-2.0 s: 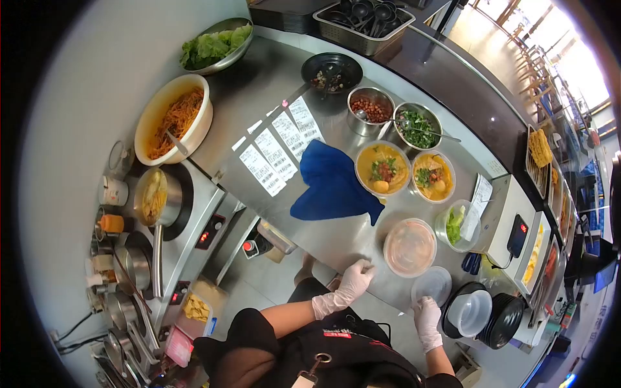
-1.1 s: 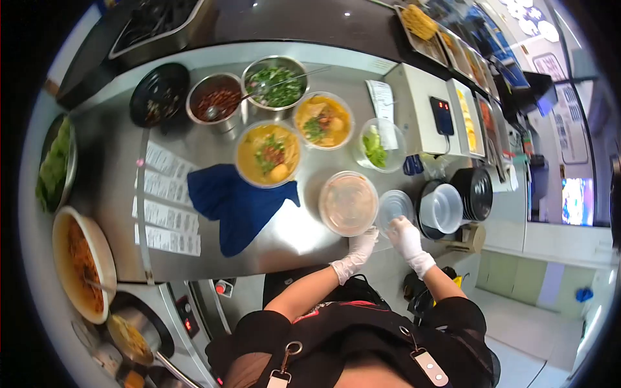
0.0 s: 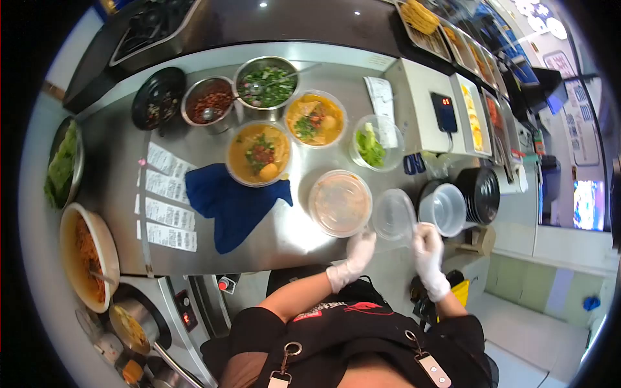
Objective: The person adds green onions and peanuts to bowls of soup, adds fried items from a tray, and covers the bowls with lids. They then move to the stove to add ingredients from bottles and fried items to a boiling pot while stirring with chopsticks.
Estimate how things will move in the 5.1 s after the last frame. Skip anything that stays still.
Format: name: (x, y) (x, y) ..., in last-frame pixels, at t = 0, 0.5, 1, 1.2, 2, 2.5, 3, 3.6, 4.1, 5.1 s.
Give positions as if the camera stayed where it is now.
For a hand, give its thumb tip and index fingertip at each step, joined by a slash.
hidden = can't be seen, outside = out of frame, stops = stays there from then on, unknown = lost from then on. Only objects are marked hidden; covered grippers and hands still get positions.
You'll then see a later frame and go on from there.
clear plastic lid: (394, 214) (260, 186) (258, 152) (259, 156) (236, 167) (241, 169) (238, 169) (237, 167) (238, 167) (247, 161)
left hand: (373, 235)/(374, 238) (234, 195)/(240, 191) (231, 140)/(234, 142) (231, 146)/(232, 149) (220, 164)/(219, 168) (239, 133)/(239, 138) (221, 148)/(225, 153) (222, 179)/(226, 182) (234, 194)/(240, 195) (248, 196)/(233, 151)
right hand: (416, 236)/(418, 236) (310, 177)/(305, 184) (290, 151)/(289, 152) (290, 151)/(287, 153) (258, 200)/(231, 141) (257, 200)/(233, 141) (255, 199)/(234, 140) (255, 198)/(235, 140) (254, 198)/(236, 140) (267, 159)/(269, 134)

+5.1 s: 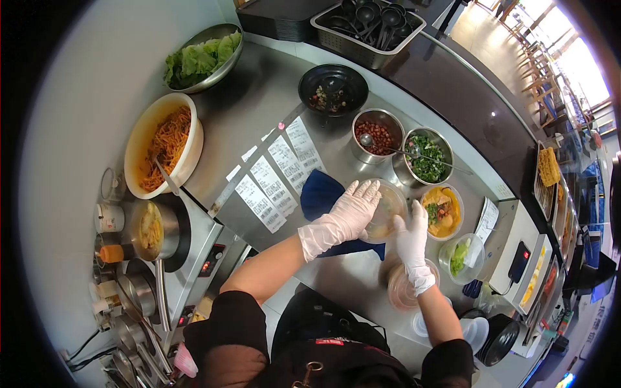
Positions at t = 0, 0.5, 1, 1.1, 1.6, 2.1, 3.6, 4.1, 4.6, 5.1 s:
clear plastic lid: (421, 324) (421, 324) (421, 324) (421, 324) (421, 324) (421, 324) (421, 324) (421, 324) (440, 315) (441, 316)
right hand: (396, 219)/(410, 201) (403, 220)/(400, 220) (401, 225)/(395, 225) (401, 224)/(395, 225) (406, 209)/(399, 210) (401, 190)/(397, 195) (390, 235)/(382, 236) (447, 325)/(448, 324) (422, 335)/(425, 334) (424, 333)/(427, 334)

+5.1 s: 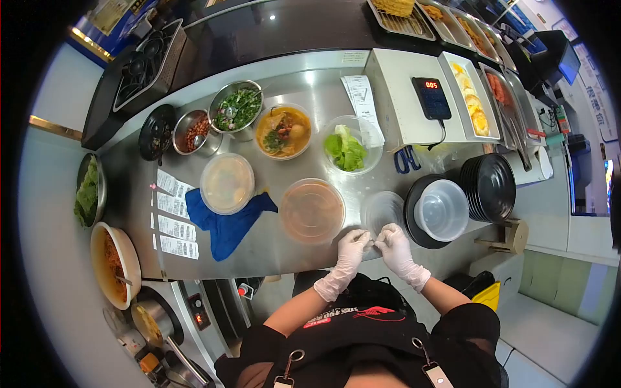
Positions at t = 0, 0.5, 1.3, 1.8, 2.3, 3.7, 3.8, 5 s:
clear plastic lid: (383, 215) (396, 210) (283, 128) (287, 131) (289, 131) (279, 133) (280, 132) (286, 118)
left hand: (367, 233)/(368, 232) (361, 248)/(358, 242) (260, 146)/(252, 142) (265, 149)/(263, 150) (268, 150)/(269, 153) (269, 109)/(270, 118) (272, 105)/(272, 112) (270, 136)/(272, 138)
right hand: (377, 244)/(380, 243) (412, 234)/(418, 234) (301, 102)/(302, 103) (296, 105)/(295, 109) (298, 105)/(299, 106) (296, 156)/(269, 109) (295, 155)/(269, 109) (279, 144)/(291, 92)

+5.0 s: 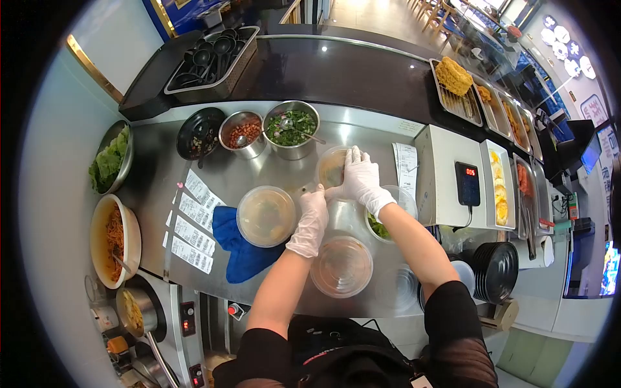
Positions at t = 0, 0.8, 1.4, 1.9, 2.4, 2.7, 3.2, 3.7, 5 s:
plastic bowl of soup: (337, 175) (347, 172) stops
blue cloth: (243, 250) (243, 250) (243, 250) (243, 250) (243, 250) (243, 250) (245, 246) (290, 238) (276, 252)
left hand: (319, 183)/(320, 185) (325, 182)/(326, 181) (349, 191)/(346, 191) (352, 189)/(348, 191) (355, 187)/(328, 169) (349, 192)/(333, 158) (260, 281)/(256, 274) (243, 249)/(226, 240) outside
right hand: (330, 196)/(354, 149) (370, 168)/(372, 170) (376, 173)/(373, 177) (375, 174)/(373, 179) (366, 178)/(375, 156) (357, 190)/(360, 145) (266, 283)/(265, 270) (304, 214)/(310, 199) (205, 332)/(208, 334)

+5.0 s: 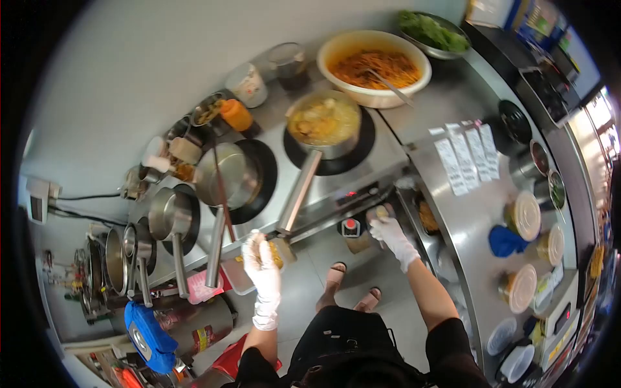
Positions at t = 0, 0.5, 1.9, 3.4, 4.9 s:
long brown chopsticks: (222, 192) (222, 192) (225, 181) (134, 250) (159, 198)
beige squeeze bottle: (184, 150) (184, 150) (184, 150) (176, 148) (276, 84)
left hand: (263, 244)/(257, 234) (192, 229)/(191, 221) (228, 181)/(222, 184) (126, 238)/(133, 241) (156, 190)/(161, 192)
right hand: (372, 221)/(372, 225) (350, 165)/(353, 165) (230, 191)/(231, 188) (173, 159)/(179, 138) (275, 102)/(279, 74)

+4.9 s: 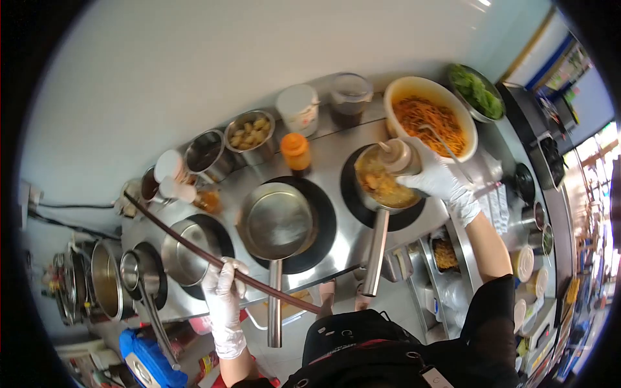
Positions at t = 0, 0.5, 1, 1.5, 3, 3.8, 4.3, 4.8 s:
long brown chopsticks: (215, 261) (190, 273) (202, 254) (224, 251) (233, 261) (443, 224) (467, 194) (462, 202)
beige squeeze bottle: (398, 156) (221, 174) stops
orange squeeze bottle: (296, 153) (296, 153) (295, 150) (432, 161) (330, 135) (274, 155) stops
left hand: (227, 263)/(234, 265) (201, 274)/(207, 274) (214, 256)/(222, 259) (236, 252)/(243, 255) (239, 261)/(248, 266) (425, 220)/(430, 214) (340, 315)/(342, 310) (276, 310)/(272, 307)
right hand: (400, 181)/(400, 144) (219, 188)/(223, 163) (283, 164)/(303, 139) (431, 165)/(428, 146) (321, 150)/(329, 118) (468, 231)/(457, 229) (463, 193)/(460, 190) (468, 201)/(465, 195)

